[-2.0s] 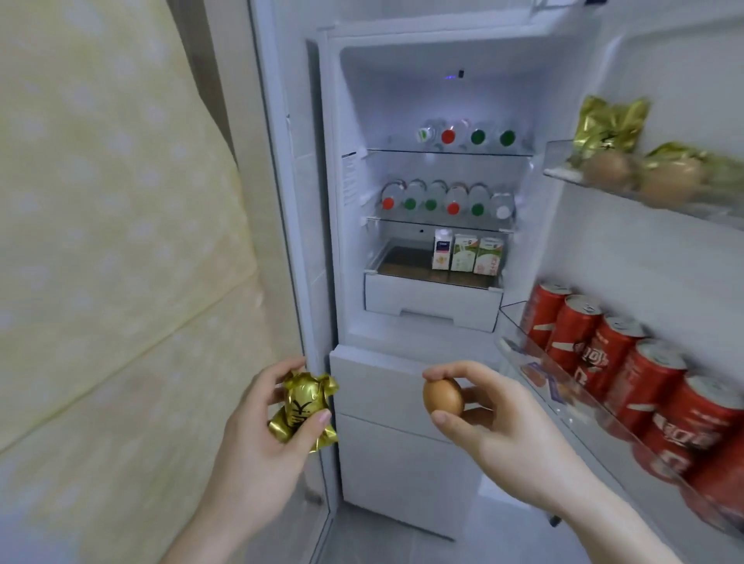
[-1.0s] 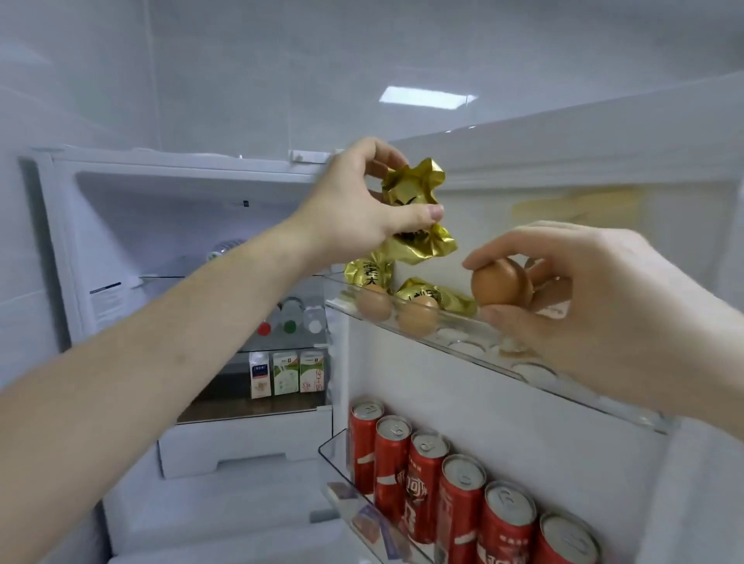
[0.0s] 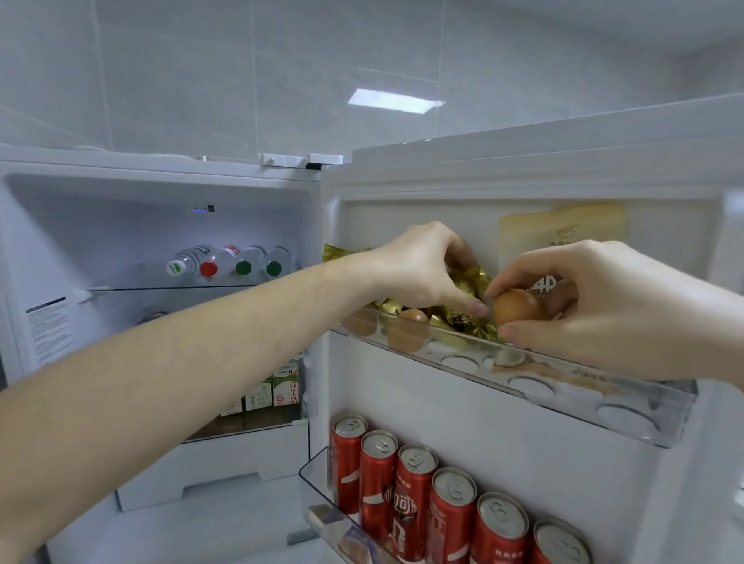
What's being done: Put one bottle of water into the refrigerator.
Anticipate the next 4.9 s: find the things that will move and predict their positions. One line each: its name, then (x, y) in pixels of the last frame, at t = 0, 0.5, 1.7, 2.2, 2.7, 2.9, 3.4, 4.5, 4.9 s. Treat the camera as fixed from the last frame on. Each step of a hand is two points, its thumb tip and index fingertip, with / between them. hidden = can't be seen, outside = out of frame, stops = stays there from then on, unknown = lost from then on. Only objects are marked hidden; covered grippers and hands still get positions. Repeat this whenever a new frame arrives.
brown egg: (518, 312) (523, 333) (544, 370) (540, 365) hidden hidden hidden hidden hidden
left hand: (492, 310)/(474, 271) (478, 283)/(472, 265) (440, 287)/(468, 283) (319, 361)/(352, 331) outside outside unknown
right hand: (500, 333)/(486, 307) (506, 334)/(476, 324) (541, 330)/(502, 363) (480, 350)/(439, 321) outside outside unknown

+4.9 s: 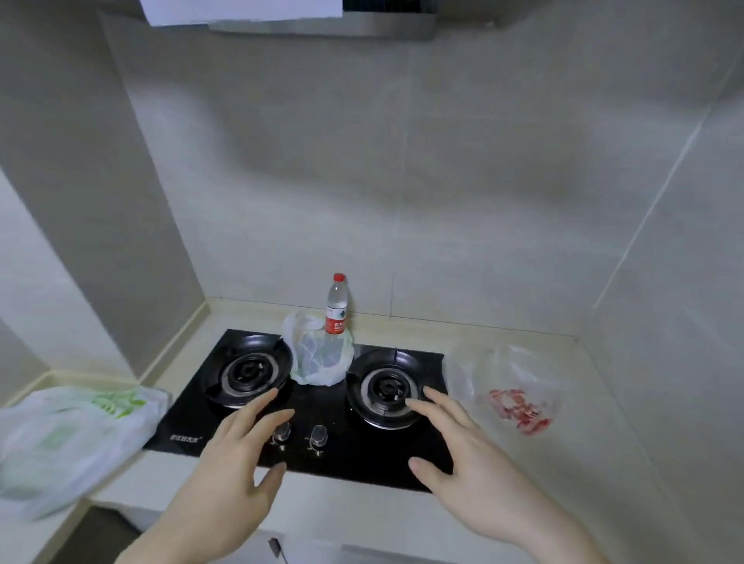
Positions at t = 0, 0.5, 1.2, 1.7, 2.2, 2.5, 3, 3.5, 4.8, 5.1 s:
red-capped water bottle: (336, 307) (336, 307) (336, 307) (336, 307) (334, 307) (302, 314) (210, 366) (276, 373) outside hidden
left hand: (283, 472)/(295, 415) (212, 433)/(213, 387) (109, 448)/(96, 432) (128, 406)/(121, 393) (120, 409)/(120, 390) (111, 421)/(111, 399) (163, 400)/(168, 363) (261, 392)/(268, 362) outside unknown
right hand: (412, 455)/(407, 394) (332, 383)/(330, 341) (279, 351)/(290, 326) (316, 302)/(345, 289) (317, 296)/(333, 298) (284, 310)/(300, 305) (199, 367)/(205, 339) (268, 367)/(287, 335) unknown

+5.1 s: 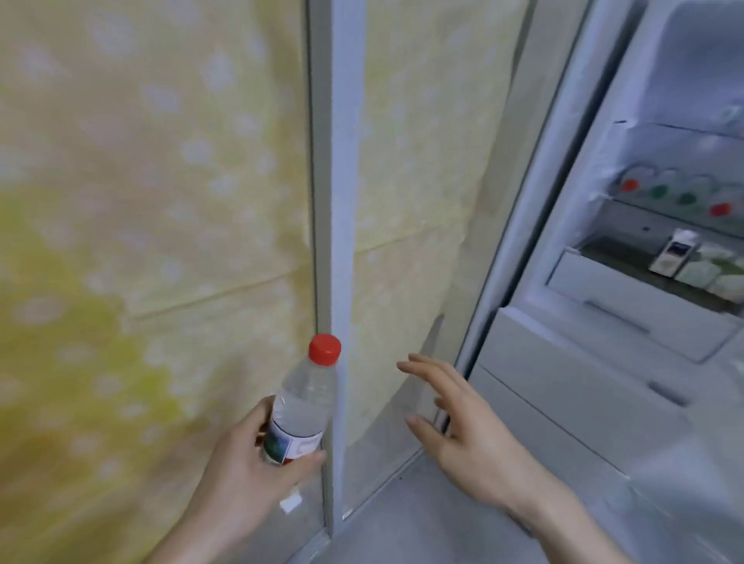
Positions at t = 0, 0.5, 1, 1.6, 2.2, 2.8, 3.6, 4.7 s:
red-capped water bottle: (300, 407) (500, 322) (610, 262) (662, 179) (691, 105) (701, 81) (694, 114) (706, 108)
left hand: (319, 464)/(306, 422) (513, 362)/(507, 321) (619, 293)/(614, 257) (690, 189)/(671, 164) (709, 125)/(700, 92) (719, 93)/(710, 67) (702, 138)/(707, 95) (723, 107)/(713, 96)
right hand: (411, 409)/(399, 362) (623, 349)/(628, 303) (728, 304)/(738, 262) (725, 232)/(739, 198) (729, 192)/(743, 157) (734, 176)/outside outside (703, 297)/(717, 285)

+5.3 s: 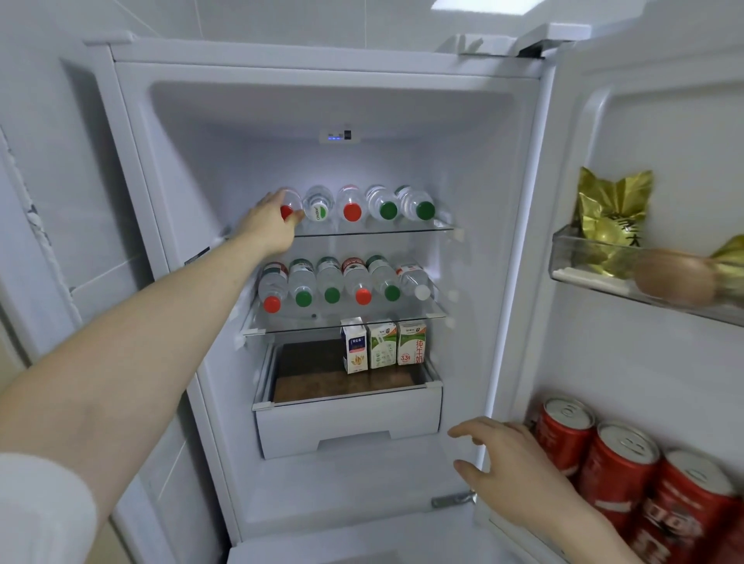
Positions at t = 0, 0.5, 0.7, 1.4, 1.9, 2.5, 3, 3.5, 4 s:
white refrigerator door: (645, 337) (645, 337) (645, 337) (645, 337) outside hidden (485, 459) (367, 345) (365, 319)
left hand: (301, 211)/(289, 196) (316, 239)/(299, 207) (373, 293)/(370, 259) outside unknown
right hand: (454, 458)/(446, 429) (467, 503)/(452, 457) outside/(508, 505) outside outside unknown

